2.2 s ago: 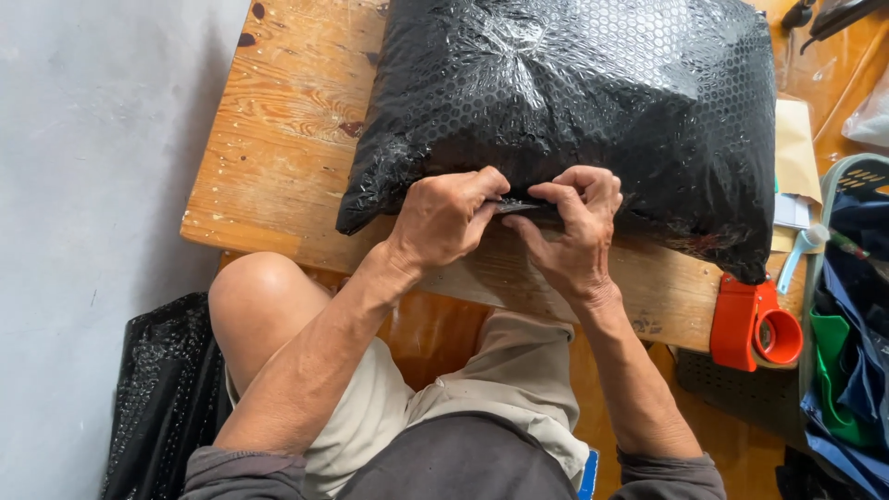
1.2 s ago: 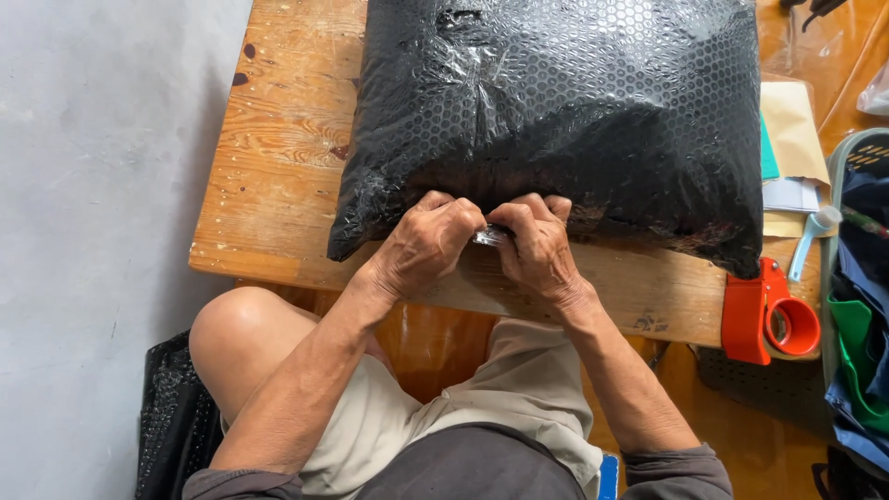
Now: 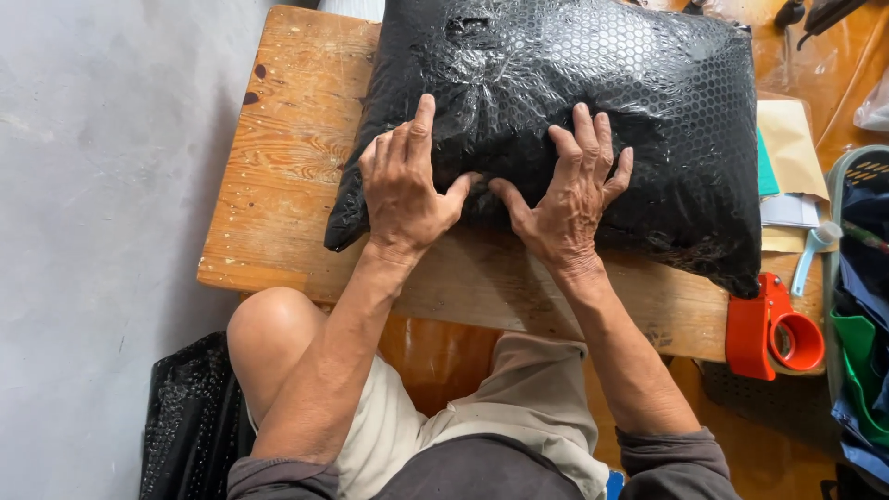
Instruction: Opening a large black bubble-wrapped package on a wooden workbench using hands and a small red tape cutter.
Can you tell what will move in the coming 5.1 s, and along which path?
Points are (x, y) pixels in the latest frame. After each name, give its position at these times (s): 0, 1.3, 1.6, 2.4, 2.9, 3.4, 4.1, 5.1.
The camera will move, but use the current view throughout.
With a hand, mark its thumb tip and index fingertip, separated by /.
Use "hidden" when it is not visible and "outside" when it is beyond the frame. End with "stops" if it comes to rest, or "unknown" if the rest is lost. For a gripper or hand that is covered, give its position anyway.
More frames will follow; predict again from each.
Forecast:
black bubble-wrapped package: (558, 128) (557, 130) (557, 128) (559, 130) (564, 129) (560, 130) (543, 124) (541, 136)
red tape dispenser: (768, 329) (768, 329) (768, 329) (768, 329) (768, 329) (768, 329) (753, 303) (535, 367)
left hand: (473, 174)/(427, 98) (484, 223)/(457, 149) (431, 194)/(437, 164) (447, 188)/(438, 189) (451, 200)/(440, 198) (456, 203)/(443, 203) (474, 215)/(439, 194) (482, 286)/(531, 301)
right hand: (494, 178)/(548, 129) (483, 190)/(539, 133) (479, 189)/(539, 130) (450, 213)/(458, 212) (450, 210)/(451, 203) (485, 232)/(463, 209) (735, 308)/(772, 305) (539, 384)/(534, 369)

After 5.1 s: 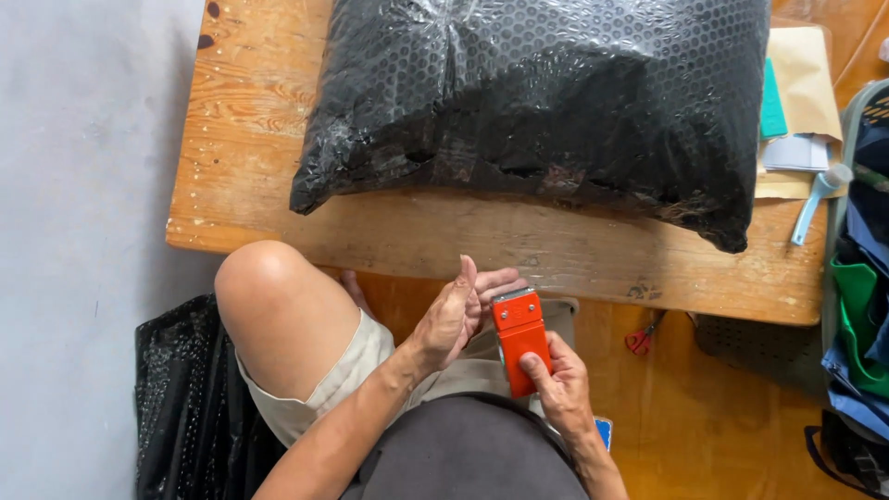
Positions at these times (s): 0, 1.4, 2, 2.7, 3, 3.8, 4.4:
red tape dispenser: (522, 340) (500, 362) (498, 367) (502, 367) (497, 365) (496, 344) (484, 335)
piece of clear tape: hidden hidden hidden hidden (466, 320) (479, 296) (465, 289)
left hand: (459, 263)/(517, 274) (478, 314)/(488, 294) (481, 322)/(493, 297) (477, 326)/(489, 285) (451, 318)/(447, 279) (472, 294)/(486, 304) (461, 286)/(471, 292)
right hand: (526, 358)/(522, 342) (511, 387)/(500, 359) (511, 390)/(501, 366) (515, 390)/(501, 356) (510, 388)/(504, 372) (505, 367)/(504, 354) (468, 372)/(487, 356)

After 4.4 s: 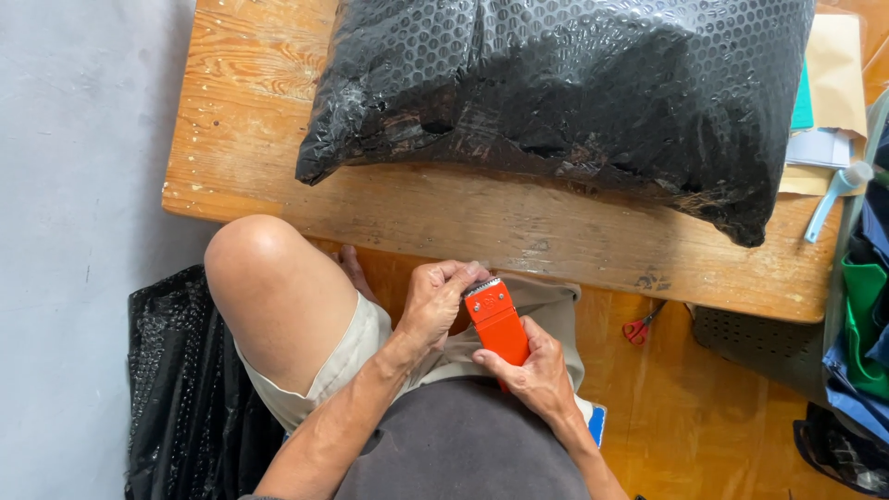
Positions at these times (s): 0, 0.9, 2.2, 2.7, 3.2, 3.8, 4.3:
red tape dispenser: (497, 322) (503, 330) (510, 329) (511, 324) (546, 355) (786, 279) (798, 291)
piece of clear tape: (479, 272) (482, 277) (489, 275) (496, 274) (501, 265) (509, 251) (545, 268)
left hand: (475, 269)/(485, 276) (470, 256)/(480, 257) (476, 255)/(490, 259) (497, 273)/(511, 269) (549, 348)/(559, 344) (493, 261)/(516, 246) (449, 266)/(542, 248)
right hand: (478, 357)/(497, 342) (486, 373)/(499, 348) (493, 371)/(502, 351) (493, 363)/(502, 341) (516, 377)/(528, 372) (729, 277)/(773, 301) (592, 275)/(575, 255)

